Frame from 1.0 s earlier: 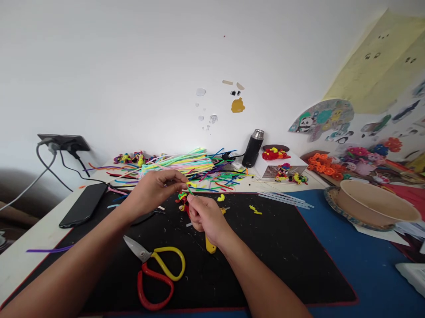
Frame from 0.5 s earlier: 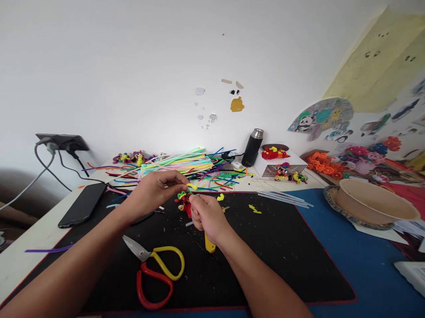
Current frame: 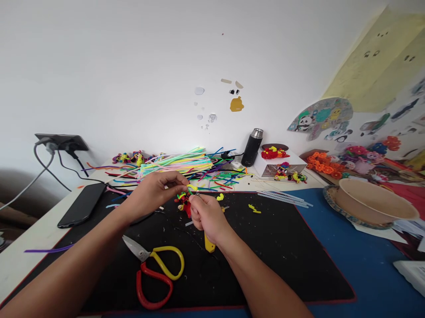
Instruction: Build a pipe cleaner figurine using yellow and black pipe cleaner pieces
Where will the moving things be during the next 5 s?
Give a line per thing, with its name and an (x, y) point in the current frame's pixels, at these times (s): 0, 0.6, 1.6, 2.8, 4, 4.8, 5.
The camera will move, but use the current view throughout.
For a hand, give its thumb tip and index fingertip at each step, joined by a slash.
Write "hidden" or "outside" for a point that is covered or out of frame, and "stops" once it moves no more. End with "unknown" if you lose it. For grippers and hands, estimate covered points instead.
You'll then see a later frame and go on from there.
long yellow pipe cleaner: (189, 187) (192, 189) (188, 189) (160, 205) (143, 200) (185, 183) (187, 182)
left hand: (189, 186)/(187, 189) (192, 188)/(190, 190) (188, 188)/(188, 195) (193, 191)/(187, 199) (182, 176)/(177, 180) (179, 179)/(177, 183) (179, 181)/(179, 183)
right hand: (187, 197)/(197, 207) (184, 196)/(195, 209) (184, 195)/(194, 207) (184, 198)/(193, 208) (168, 213)/(175, 223) (192, 189)/(198, 191) (193, 187)/(198, 188)

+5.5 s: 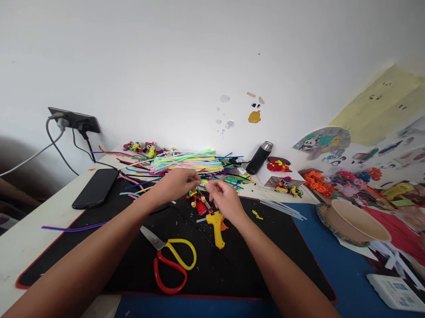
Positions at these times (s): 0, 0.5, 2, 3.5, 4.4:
scissors with red and yellow handles: (165, 251) (165, 251) (178, 274) (204, 233) (204, 234)
long yellow pipe cleaner: (201, 184) (201, 189) hidden (182, 187) (185, 196)
left hand: (199, 182)/(198, 186) (197, 189)/(196, 194) (185, 168)/(183, 172) (181, 184)/(168, 185) (181, 195)/(174, 197)
right hand: (206, 183)/(206, 189) (206, 184)/(207, 194) (159, 299)/(168, 276) (191, 224)/(192, 227) (187, 226)/(191, 228)

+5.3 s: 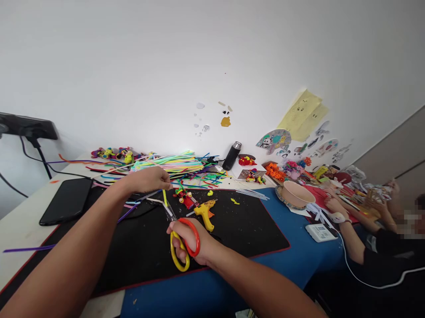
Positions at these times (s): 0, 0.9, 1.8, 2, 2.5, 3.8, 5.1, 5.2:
scissors with red and yellow handles: (177, 230) (170, 234) (171, 235) (170, 235) (170, 235) (227, 210) (228, 217) (228, 217)
long yellow pipe cleaner: (165, 195) (164, 201) (166, 202) (165, 203) (165, 205) (157, 186) stops
left hand: (171, 187)/(164, 191) (172, 195)/(170, 193) (172, 195)/(173, 194) (172, 195)/(173, 194) (173, 197)/(174, 197) (170, 212)/(171, 212) (174, 215)/(170, 219) (176, 214)/(171, 218)
right hand: (168, 225)/(168, 232) (164, 235)/(163, 236) (163, 237)/(163, 236) (162, 237)/(163, 236) (160, 237)/(162, 239) (220, 209)/(225, 208) (202, 186)/(201, 192) (201, 184)/(200, 190)

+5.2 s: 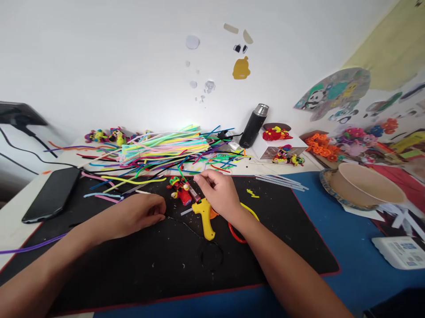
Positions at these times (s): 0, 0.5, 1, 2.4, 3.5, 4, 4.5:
left hand: (164, 216)/(160, 219) (205, 185)/(201, 184) (209, 182)/(203, 180) (211, 180)/(207, 175) (209, 179)/(205, 173) (208, 179)/(206, 172) (203, 171)/(201, 170)
right hand: (195, 177)/(196, 184) (209, 174)/(207, 181) (211, 173)/(209, 180) (204, 181)/(204, 182) (206, 178)/(204, 180) (203, 181)/(202, 180) (206, 178)/(205, 179)

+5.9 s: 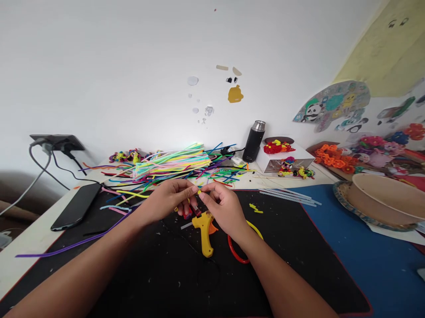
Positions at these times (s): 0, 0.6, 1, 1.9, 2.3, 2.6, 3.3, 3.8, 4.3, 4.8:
small yellow pipe cleaner piece: (199, 192) (199, 191) (199, 190) (199, 189) (200, 191) (200, 191) (200, 192) (218, 177) stops
left hand: (204, 188)/(196, 201) (206, 194)/(196, 203) (204, 189)/(196, 204) (201, 189)/(198, 192) (201, 188)/(199, 193) (202, 192)/(201, 191) (202, 192)/(200, 192) (201, 222)/(190, 231) (220, 239)/(196, 249) (209, 236)/(197, 249)
right hand: (200, 193)/(201, 195) (199, 198)/(197, 196) (201, 192)/(201, 194) (198, 192)/(198, 197) (201, 189)/(201, 197) (201, 189)/(200, 196) (199, 192)/(200, 195) (219, 176)/(219, 181) stops

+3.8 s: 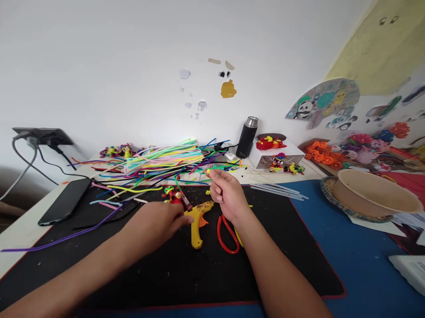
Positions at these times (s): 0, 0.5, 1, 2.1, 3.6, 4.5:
yellow hot glue gun: (197, 216) (198, 218) (202, 219) (155, 160) (178, 171) (179, 173)
small yellow pipe cleaner piece: (208, 171) (210, 171) (209, 171) (216, 168) stops
left hand: (191, 216)/(181, 224) (210, 232)/(186, 241) (199, 229)/(187, 242) (173, 175)/(168, 190) (183, 179)/(183, 199) (185, 181)/(181, 204)
right hand: (208, 171)/(209, 176) (210, 170)/(211, 175) (211, 170)/(212, 174) (216, 167)/(219, 175) (218, 165)/(217, 173) (219, 165)/(216, 173)

